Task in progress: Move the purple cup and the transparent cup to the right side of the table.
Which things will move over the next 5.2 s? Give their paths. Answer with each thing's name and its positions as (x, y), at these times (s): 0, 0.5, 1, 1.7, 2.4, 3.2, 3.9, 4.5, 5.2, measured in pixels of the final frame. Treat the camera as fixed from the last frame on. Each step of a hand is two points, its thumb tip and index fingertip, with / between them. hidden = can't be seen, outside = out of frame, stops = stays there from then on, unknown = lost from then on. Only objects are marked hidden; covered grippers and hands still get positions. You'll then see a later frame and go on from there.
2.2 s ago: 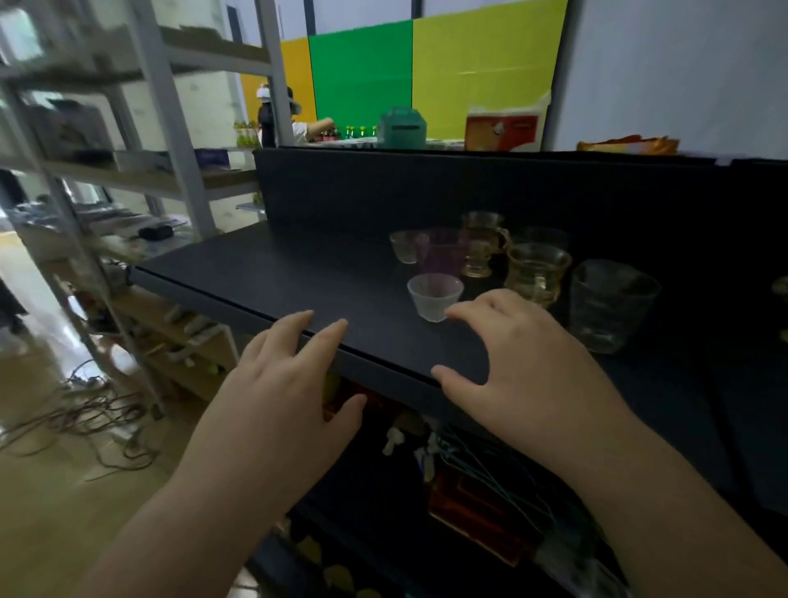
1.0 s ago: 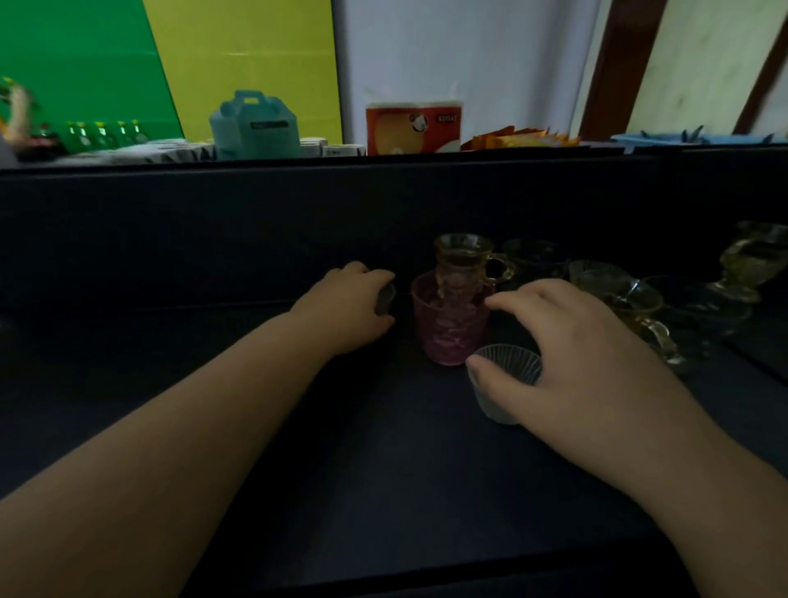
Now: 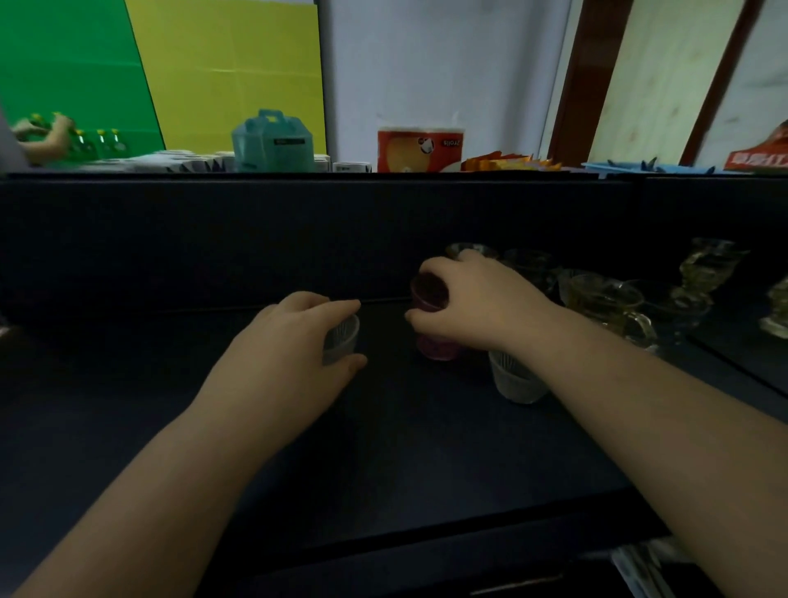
small ribbed clear cup: (336, 338) (441, 321) outside outside outside outside outside outside outside
purple cup: (438, 316) (552, 275) outside outside outside outside stops
left hand: (368, 355)/(361, 285) (476, 346)/(468, 261) outside outside outside outside outside outside outside
right hand: (401, 314)/(416, 268) (521, 267)/(533, 200) outside outside outside outside outside outside outside

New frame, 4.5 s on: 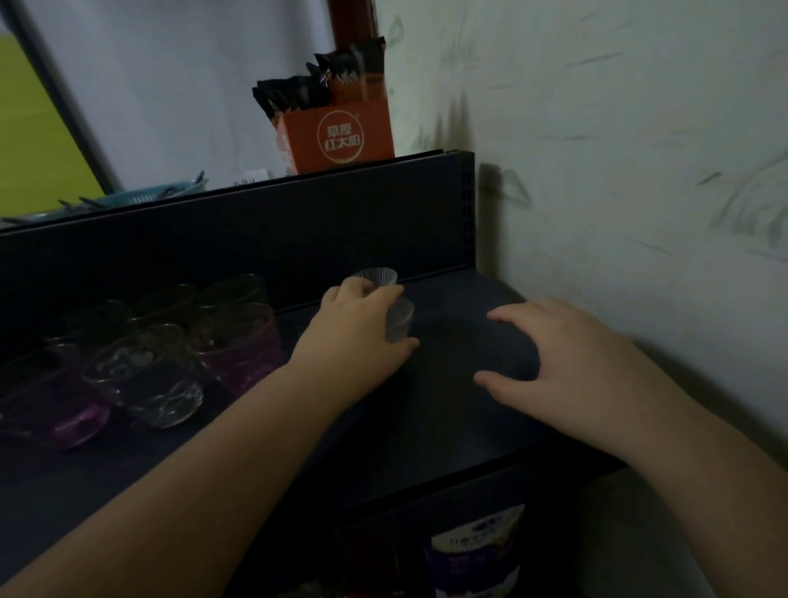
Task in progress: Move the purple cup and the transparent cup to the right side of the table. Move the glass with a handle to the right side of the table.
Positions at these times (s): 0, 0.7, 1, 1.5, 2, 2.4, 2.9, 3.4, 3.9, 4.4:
left hand: (418, 338)/(401, 277) outside outside outside outside outside outside outside outside outside
right hand: (472, 375)/(482, 307) (149, 489)/(163, 378) outside outside outside outside outside outside outside outside

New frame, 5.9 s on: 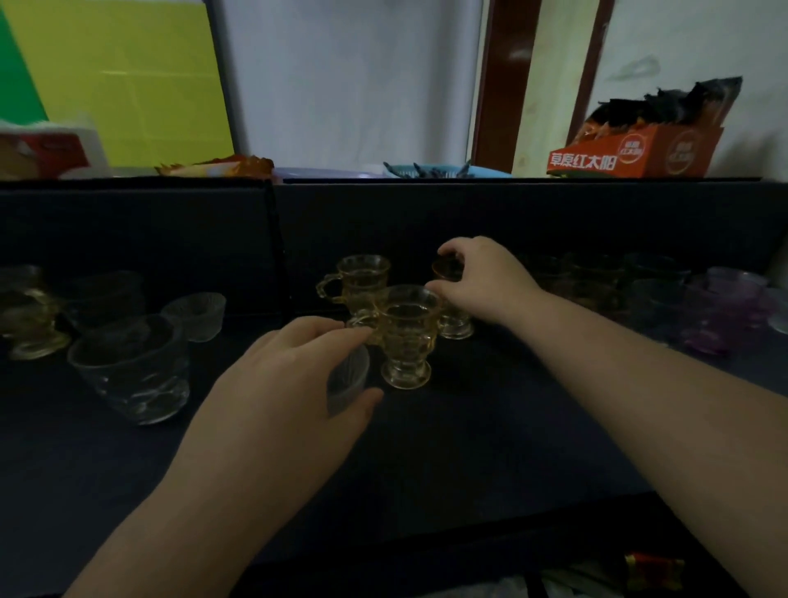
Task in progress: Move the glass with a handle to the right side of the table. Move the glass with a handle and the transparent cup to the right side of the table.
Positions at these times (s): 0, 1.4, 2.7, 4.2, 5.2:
small ribbed clear cup: (342, 376) outside outside hidden hidden
amber glass with a handle: (453, 296) hidden hidden (427, 289) (427, 289)
left hand: (385, 397)/(381, 320) outside outside (691, 597)/(580, 453) outside
right hand: (425, 285)/(436, 245) outside outside (787, 487)/(716, 405) outside

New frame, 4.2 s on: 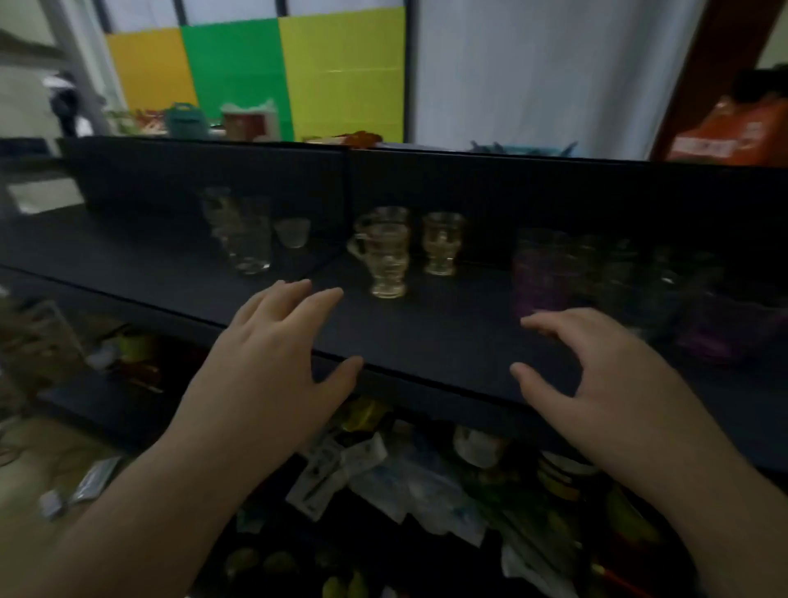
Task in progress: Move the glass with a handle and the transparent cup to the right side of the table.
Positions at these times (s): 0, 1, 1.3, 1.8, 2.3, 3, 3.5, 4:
amber glass with a handle: (218, 212) (218, 212) (218, 212) (218, 212) (218, 212) (187, 212) (132, 200) (101, 206)
clear glass tumbler: hidden (259, 218) (259, 218) (259, 218) (259, 218) (259, 218) (257, 220) (184, 209)
left hand: (367, 362)/(344, 277) (92, 293)/(88, 250) (80, 276)/(86, 233) (81, 245)/(93, 203) (176, 218)/(187, 179) (179, 207)/(197, 179) (123, 199)/(143, 167) (85, 205)/(118, 173)
right hand: (512, 372)/(512, 319) (155, 284)/(172, 259) (129, 276)/(156, 251) (106, 248)/(130, 224) (128, 239)/(156, 218) (157, 209)/(182, 190) (234, 213)/(269, 196) (158, 200)/(201, 179)

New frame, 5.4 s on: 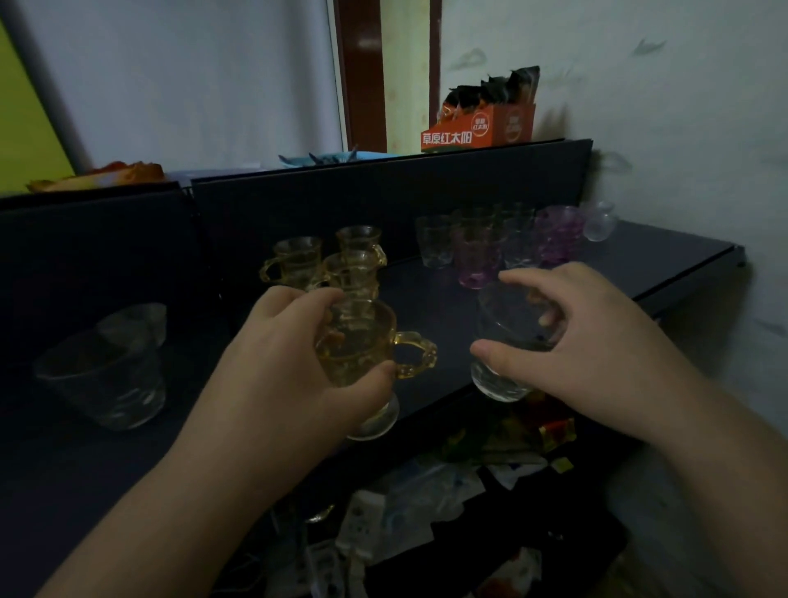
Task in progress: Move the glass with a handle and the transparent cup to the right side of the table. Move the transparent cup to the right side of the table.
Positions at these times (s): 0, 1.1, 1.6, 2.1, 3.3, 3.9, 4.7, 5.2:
amber glass with a handle: (359, 366) (408, 280) (415, 268) (409, 274) stops
clear glass tumbler: (511, 342) (531, 260) (523, 270) (522, 270) hidden hidden hidden (516, 276)
clear glass tumbler: (108, 377) (108, 377) (108, 377) (108, 377) (108, 377) (86, 358) outside outside
left hand: (402, 377)/(360, 279) (446, 258)/(409, 235) (460, 270)/(425, 216) (474, 281)/(439, 230) (126, 434)/(27, 352) (128, 367)/(102, 300) (4, 400)/outside (48, 403)/(22, 303)
right hand: (480, 353)/(491, 269) (540, 267)/(506, 222) (529, 274)/(502, 229) (533, 273)/(514, 225) (218, 436)/(201, 372) (181, 380)/(168, 323) (94, 352)/(126, 306) (90, 360)/(135, 302)

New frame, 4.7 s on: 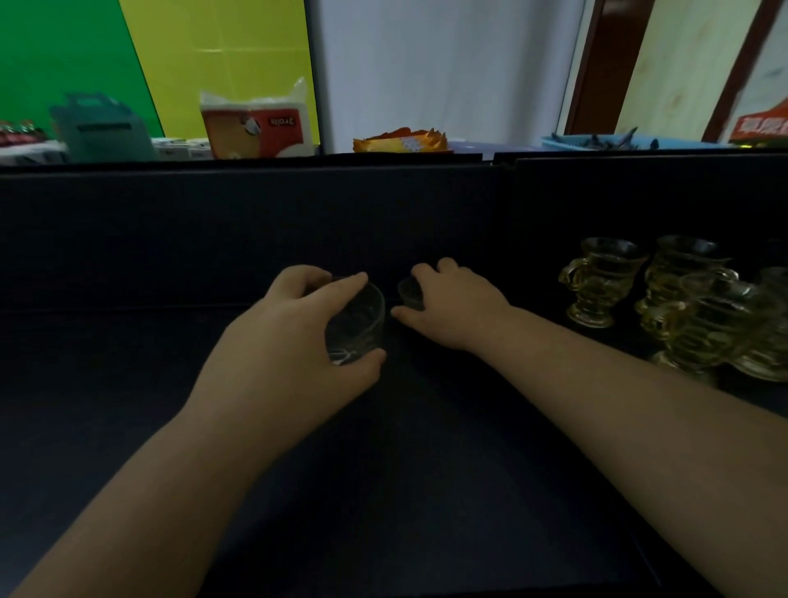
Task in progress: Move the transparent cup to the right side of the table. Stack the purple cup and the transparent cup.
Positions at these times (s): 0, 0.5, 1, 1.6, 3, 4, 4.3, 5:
clear glass tumbler: (348, 323) (400, 333) (776, 440) outside outside outside stops
small ribbed clear cup: (417, 296) (497, 320) outside outside outside outside outside outside
left hand: (387, 359)/(370, 263) (440, 382)/(429, 269) outside outside outside outside outside outside
right hand: (393, 313)/(414, 272) (450, 339)/(480, 284) outside outside outside outside outside outside

